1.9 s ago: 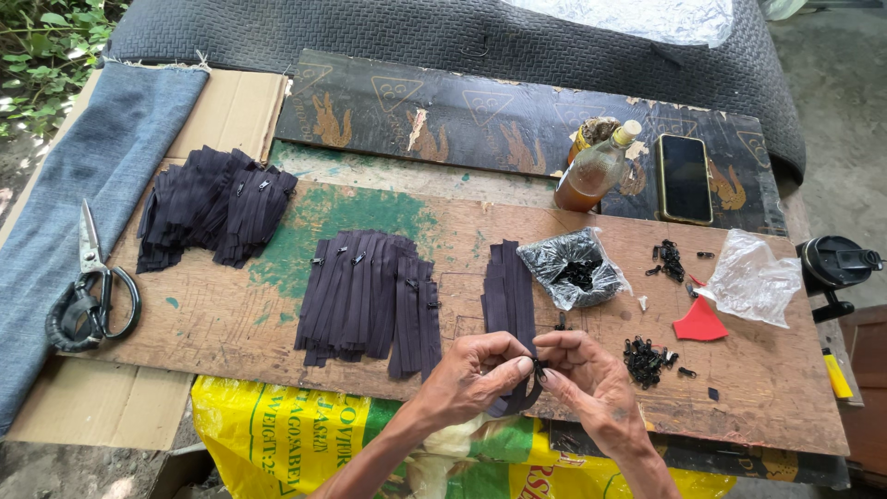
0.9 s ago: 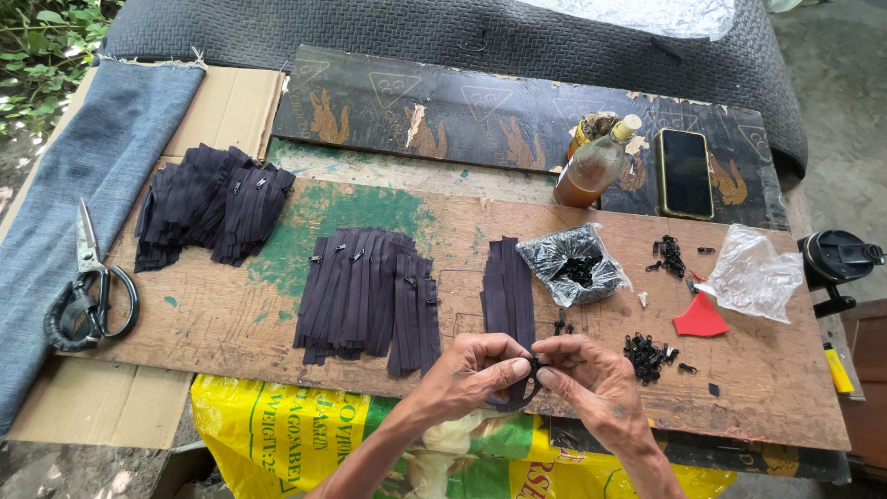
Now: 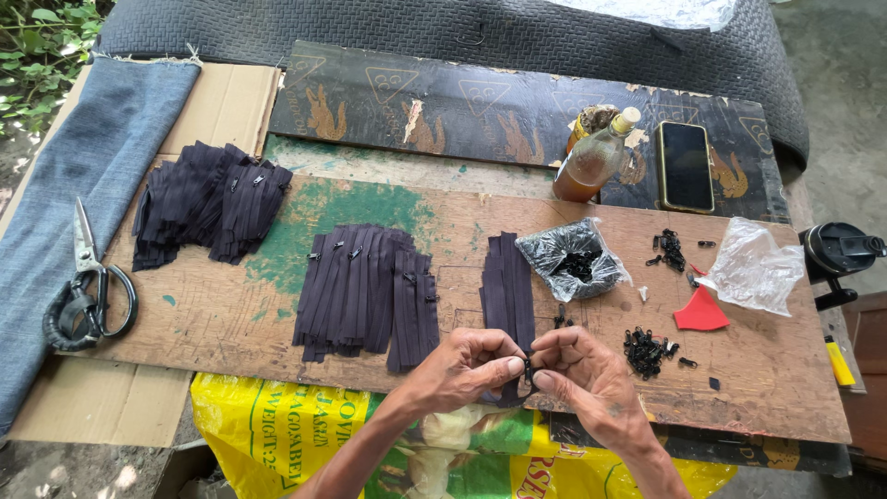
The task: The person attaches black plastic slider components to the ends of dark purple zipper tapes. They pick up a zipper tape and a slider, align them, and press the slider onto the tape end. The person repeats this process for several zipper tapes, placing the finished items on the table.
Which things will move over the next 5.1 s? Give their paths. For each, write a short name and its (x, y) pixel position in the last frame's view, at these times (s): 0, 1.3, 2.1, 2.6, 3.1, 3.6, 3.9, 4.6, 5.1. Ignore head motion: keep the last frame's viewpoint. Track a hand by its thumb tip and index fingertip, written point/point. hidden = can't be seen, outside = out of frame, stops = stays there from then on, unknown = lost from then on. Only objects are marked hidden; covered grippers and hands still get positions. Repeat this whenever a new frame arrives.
right hand: (539, 381)/(537, 348) (540, 381)/(535, 359) (538, 381)/(533, 363) (541, 380)/(536, 362) (538, 380)/(528, 361) (539, 380)/(532, 361) (541, 371)/(537, 356) (544, 365)/(553, 356) (543, 362)/(547, 358)

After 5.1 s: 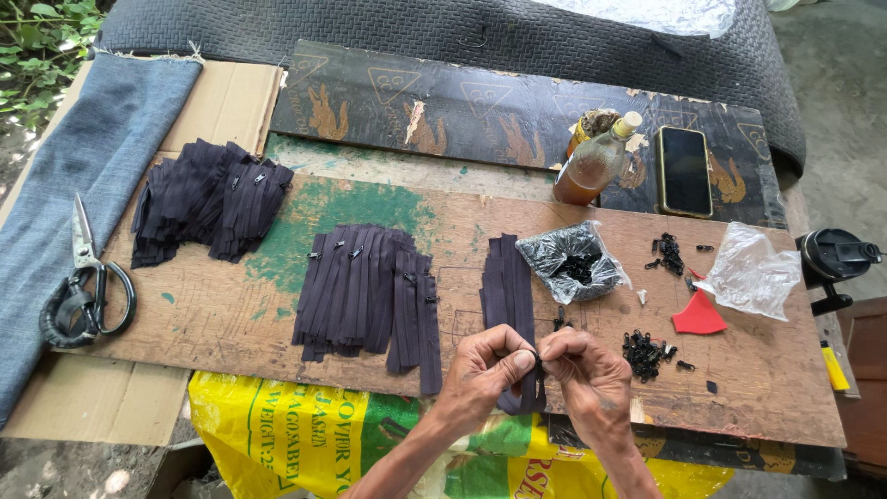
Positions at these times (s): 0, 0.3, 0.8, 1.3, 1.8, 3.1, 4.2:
left hand: (532, 355)/(531, 361) (527, 351)/(530, 357) (530, 349)/(530, 355) (538, 386)/(538, 358) (531, 367)/(535, 368) (530, 365)/(535, 370) (522, 361)/(526, 370)
right hand: (545, 362)/(548, 358) (547, 360)/(560, 335) (543, 359)/(545, 334) (569, 342)/(575, 324) (594, 338)/(585, 336) (543, 368)/(539, 355) (543, 376)/(546, 335)

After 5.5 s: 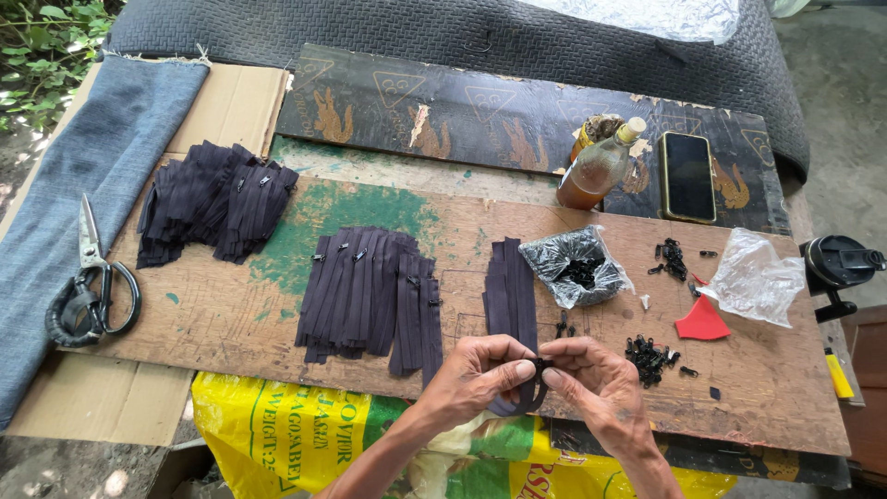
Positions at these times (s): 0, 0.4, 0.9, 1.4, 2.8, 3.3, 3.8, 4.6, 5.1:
dark purple zipper tape: (527, 391) (526, 393) (528, 392) (528, 394) (530, 392) (521, 389) (511, 379) (473, 368) (464, 365)
black plastic zipper slider: (541, 365) (540, 367) (540, 367) (545, 368) (545, 365) (532, 365) (524, 376) hidden hidden
left hand: (528, 366)/(533, 367) (528, 367)/(535, 368) (530, 367)/(535, 366) (538, 365)/(538, 371) (534, 362)/(536, 367) (527, 353)/(528, 362) (513, 331)/(511, 346) (451, 311)/(455, 330) (458, 340)/(449, 285)
right hand: (548, 379)/(547, 353) (551, 379)/(547, 357) (551, 376)/(547, 358) (550, 374)/(550, 362) (554, 372)/(566, 342) (537, 379)/(541, 365) (537, 377)/(536, 376) (475, 368)/(489, 331) (467, 370)/(485, 331)

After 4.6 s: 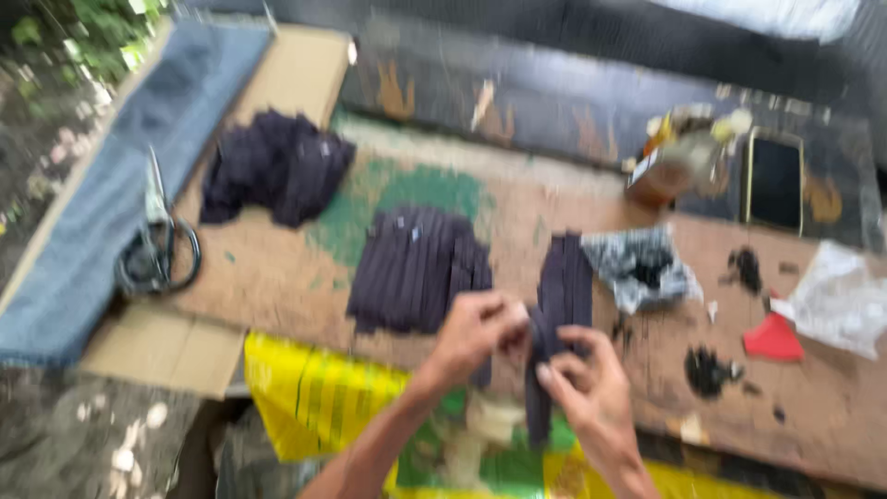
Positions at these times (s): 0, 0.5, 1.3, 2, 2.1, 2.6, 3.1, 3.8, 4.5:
dark purple zipper tape: (538, 374) (528, 370) (519, 374) (489, 315) (489, 315) (489, 315) (489, 315) (490, 313) (484, 322)
black plastic zipper slider: hidden hidden (517, 344) (491, 290) (491, 290) hidden hidden (495, 284) (489, 290)
dark purple zipper with slider: (480, 326) (480, 326) (480, 326) (480, 326) (480, 326) (470, 301) (479, 289) (462, 307) (455, 309)
left hand: (524, 315)/(524, 334) (529, 346)/(521, 287) (508, 302)/(519, 298) (465, 271)/(451, 273) (476, 271)/(456, 267) (472, 262)/(462, 266) (484, 276)/(480, 278) (458, 279)/(453, 287) (387, 259)/(372, 243)
right hand: (542, 375)/(559, 339) (532, 376)/(553, 338) (527, 376)/(545, 344) (512, 313)/(516, 298) (509, 301)/(512, 287) (500, 250)/(499, 237) (518, 229)/(499, 240) (492, 340)/(494, 302) (482, 387)/(482, 345)

